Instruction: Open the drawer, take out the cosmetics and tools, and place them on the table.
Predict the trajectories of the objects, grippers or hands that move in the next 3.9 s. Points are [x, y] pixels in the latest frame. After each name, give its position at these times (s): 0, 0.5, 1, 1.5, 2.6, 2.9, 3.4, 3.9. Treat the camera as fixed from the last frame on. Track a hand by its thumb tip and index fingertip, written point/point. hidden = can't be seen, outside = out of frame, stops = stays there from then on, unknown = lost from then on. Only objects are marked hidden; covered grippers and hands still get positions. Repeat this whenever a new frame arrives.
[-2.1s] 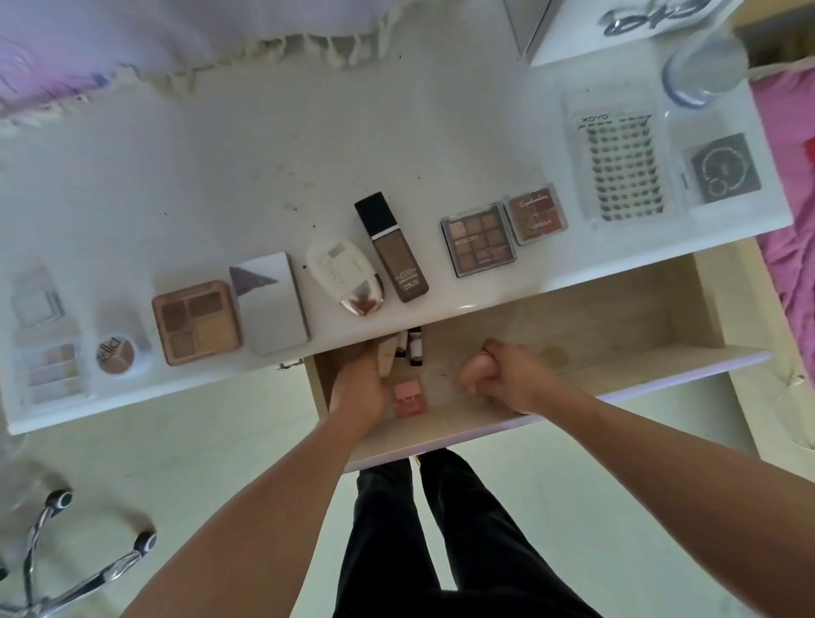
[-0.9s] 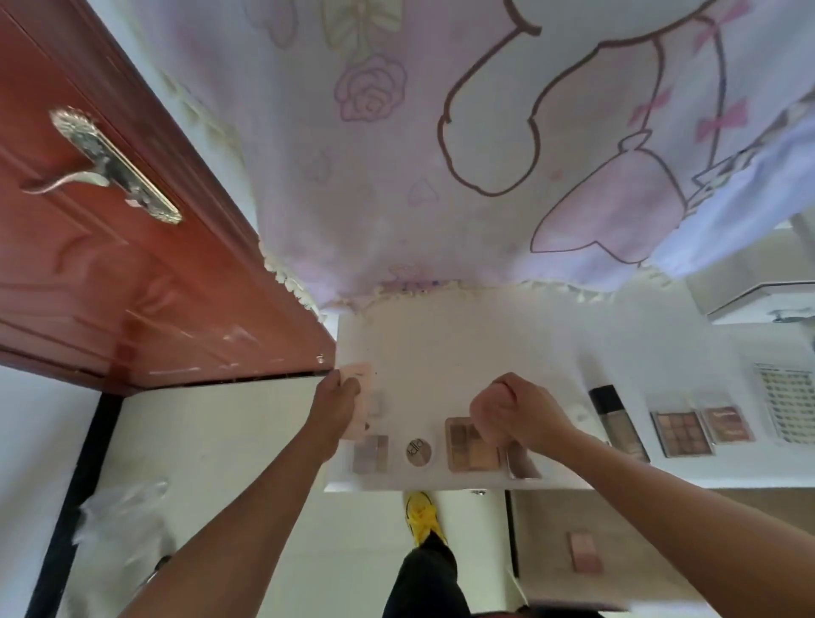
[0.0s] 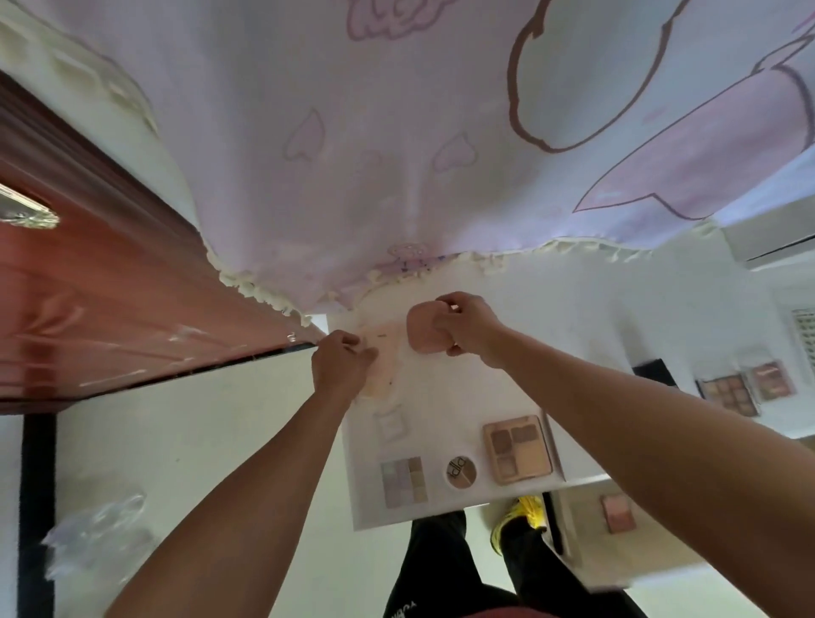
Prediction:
rounded pink compact: [429, 327] [442, 398] [445, 413] stops
small square pink blush case: [618, 513] [618, 513] [618, 513] [618, 513] [625, 516] [628, 517] [641, 515] [651, 522]
small white tube with black ends: [622, 467] [622, 467] [622, 467] [622, 467] [703, 482] [699, 485] [680, 488] [690, 492]
small white tube with black ends: hidden hidden hidden hidden hidden [740, 500] [730, 495] [721, 489]
left hand: [377, 349]/[361, 344] [375, 351]/[361, 346] [368, 348]/[357, 344] [606, 455]/[601, 448] [630, 515]/[613, 491] [635, 516]/[623, 514] [637, 506]/[653, 525] [648, 518]/[665, 536]
right hand: [440, 313]/[433, 303] [443, 381]/[421, 371] [457, 387]/[439, 365] [683, 443]/[673, 445] [736, 472]/[743, 463] [727, 482]/[734, 474] [704, 490]/[699, 475] [718, 501]/[709, 495]

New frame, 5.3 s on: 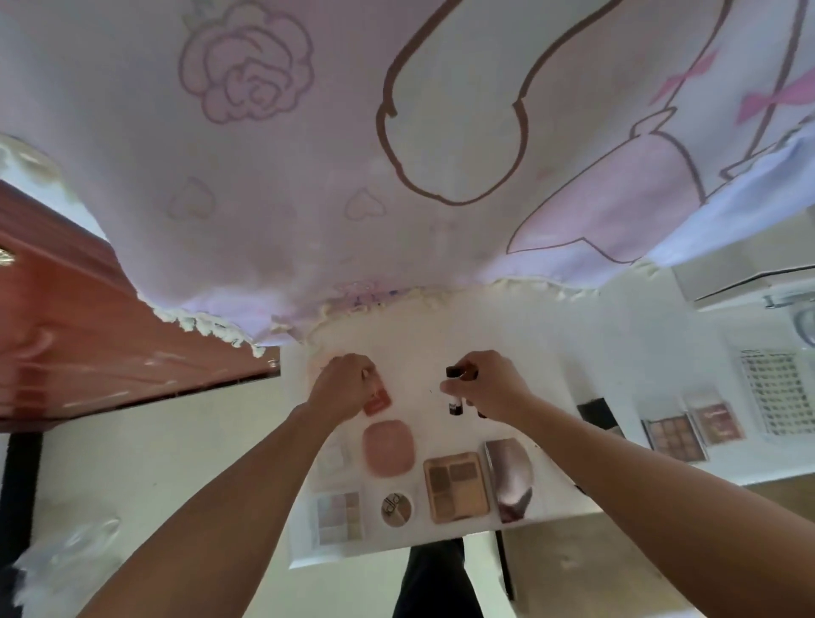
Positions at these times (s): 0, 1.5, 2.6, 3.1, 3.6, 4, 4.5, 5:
wooden drawer with lilac front: [624, 561] [624, 561] [624, 561] [680, 529] [694, 521] [683, 512] [687, 514] [683, 491]
small white tube with black ends: [455, 390] [356, 342] stops
small white tube with black ends: [474, 390] [380, 331] [383, 338] stops
left hand: [369, 375]/[375, 372] [317, 361]/[311, 350] [660, 607]/[630, 557] outside outside/[627, 617] [615, 578]/[608, 571] [604, 543]/[579, 557] [594, 484]/[576, 483]
right hand: [444, 385]/[452, 382] [372, 328]/[378, 317] [762, 585]/[746, 550] [790, 597]/[781, 590] [795, 585]/[788, 575] [796, 548]/[806, 511] outside/[786, 515] [804, 456]/[779, 458]

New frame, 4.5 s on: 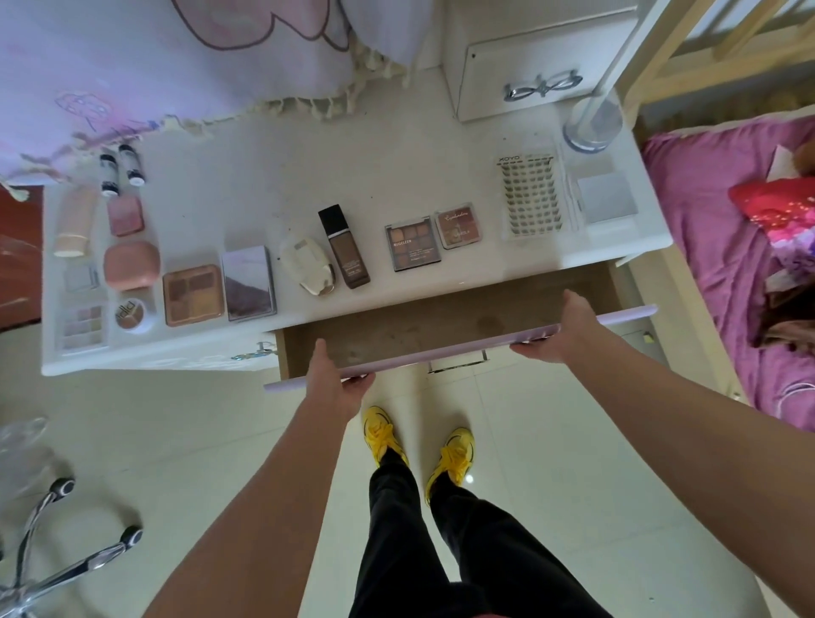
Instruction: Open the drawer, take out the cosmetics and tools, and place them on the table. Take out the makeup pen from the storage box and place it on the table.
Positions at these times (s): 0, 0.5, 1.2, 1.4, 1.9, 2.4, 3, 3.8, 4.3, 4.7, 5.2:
wooden drawer with lilac front: [458, 329] [447, 303] [440, 304] [440, 304] hidden hidden hidden hidden hidden hidden hidden
left hand: [332, 336]/[334, 362] [332, 288]/[332, 297] [325, 332]/[328, 341] [286, 339]/[287, 347] outside outside outside unknown
right hand: [556, 292]/[549, 322] [551, 254]/[527, 259] [487, 291]/[488, 301] [427, 288]/[431, 291] [237, 471]/[239, 444] outside outside unknown

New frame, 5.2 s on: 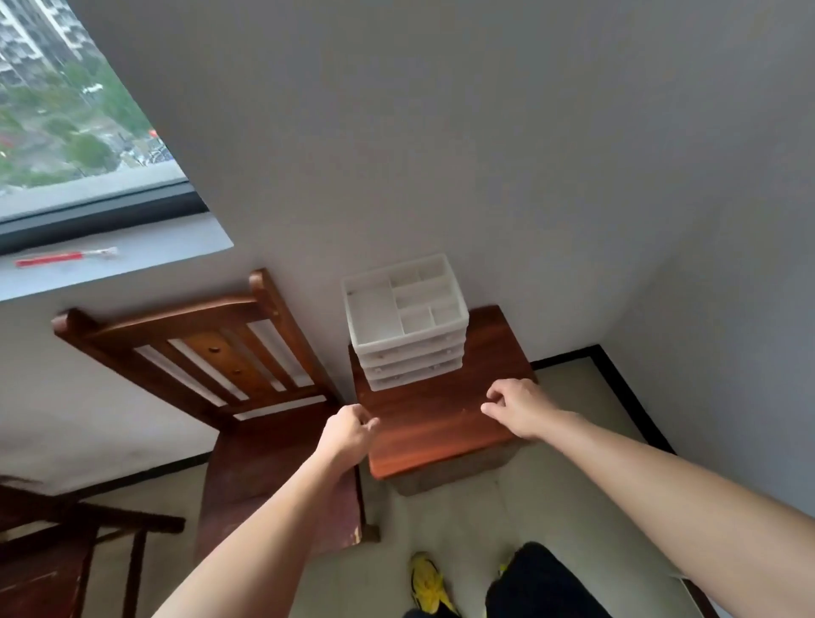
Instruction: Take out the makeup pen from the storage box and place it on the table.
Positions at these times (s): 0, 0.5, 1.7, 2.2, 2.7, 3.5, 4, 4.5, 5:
clear plastic organizer drawer: [413, 349] [413, 349] [410, 354] [415, 373] [410, 373] [411, 370] [418, 369] stops
pair of black makeup pencils: hidden hidden hidden [379, 307] [379, 307] [379, 307] [407, 322] [426, 323] [403, 305]
pink makeup pen: hidden hidden hidden [446, 348] [421, 364] [405, 378] [438, 355] [481, 350] [496, 362]
cream concealer stick with black cap: hidden hidden hidden hidden [406, 375] hidden hidden hidden [506, 389]
left hand: [377, 420]/[374, 428] [369, 339]/[364, 344] [374, 350]/[356, 359] [368, 393]/[362, 399] [369, 390]/[362, 397] [360, 396]/[359, 395] [392, 376]/[399, 377] [405, 393]/[404, 393] [388, 374]/[390, 375]
right hand: [482, 406]/[488, 399] [458, 308]/[463, 311] [456, 325]/[458, 335] [475, 373]/[476, 376] [436, 365]/[436, 362] [402, 376]/[410, 373] [444, 350]/[445, 349] [470, 350]/[483, 366] [476, 362]/[485, 378]

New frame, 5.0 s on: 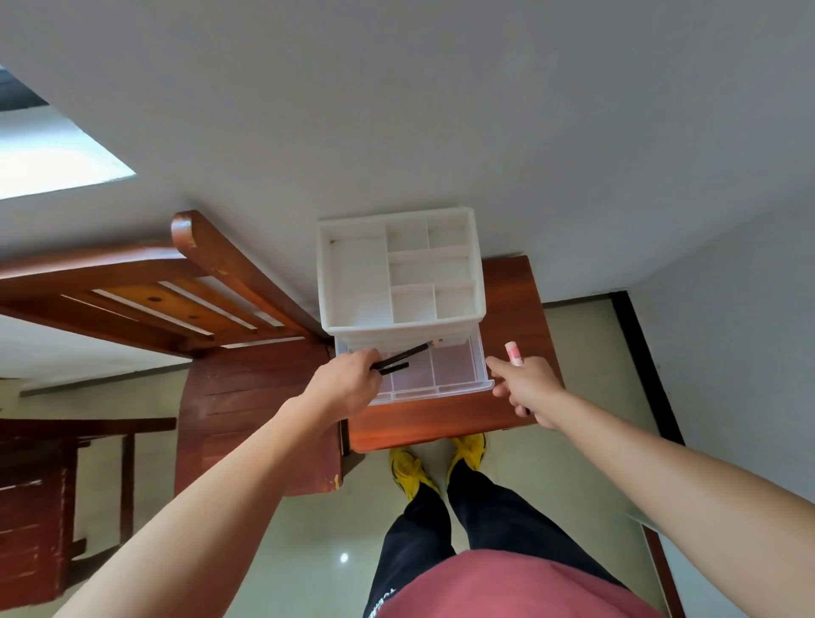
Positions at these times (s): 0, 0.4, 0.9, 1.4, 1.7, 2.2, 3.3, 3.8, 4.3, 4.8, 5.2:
clear plastic organizer drawer: [413, 367] [411, 364] [400, 337] [408, 339] [408, 339] hidden hidden hidden hidden hidden hidden
pair of black makeup pencils: [393, 362] [356, 391] [306, 318] [292, 347] [171, 519] outside hidden hidden hidden hidden hidden
pink makeup pen: [514, 356] [517, 352] [514, 313] [488, 338] [371, 382] outside hidden hidden hidden hidden hidden
cream concealer stick with black cap: [523, 408] [510, 395] [495, 353] [492, 393] hidden hidden hidden hidden hidden hidden hidden
left hand: [373, 369]/[377, 366] [344, 396]/[333, 397] [330, 346]/[332, 336] [316, 353]/[325, 360] [223, 479]/[231, 513] outside unknown
right hand: [490, 358]/[497, 376] [485, 363]/[489, 369] [478, 330]/[480, 321] [468, 354]/[468, 362] [365, 404]/[385, 409] outside unknown

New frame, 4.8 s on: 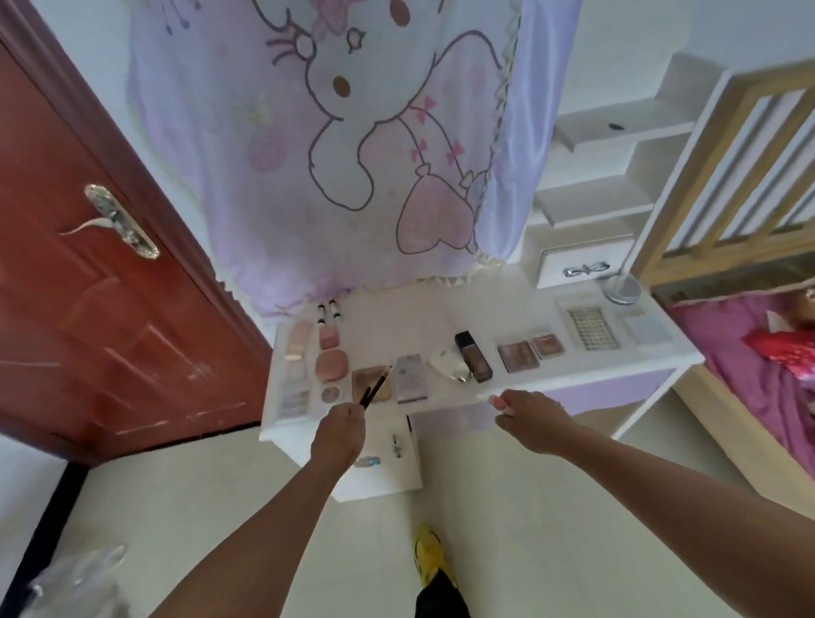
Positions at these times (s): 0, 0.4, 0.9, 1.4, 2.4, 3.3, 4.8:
pair of black makeup pencils: [373, 391] [355, 314] [349, 297] [350, 303] [360, 316] [358, 315] hidden
pink makeup pen: [499, 404] [445, 314] [418, 298] [418, 302] [366, 286] [376, 294] hidden
left hand: [353, 412]/[365, 426] [346, 323]/[352, 322] [347, 305]/[345, 307] [352, 322]/[346, 314] [360, 330]/[353, 331] [352, 334]/[351, 331] [587, 516]/[603, 511]
right hand: [502, 414]/[505, 414] [446, 319]/[448, 322] [417, 300]/[420, 303] [418, 303]/[417, 305] [364, 294]/[368, 291] [372, 295]/[380, 299] outside

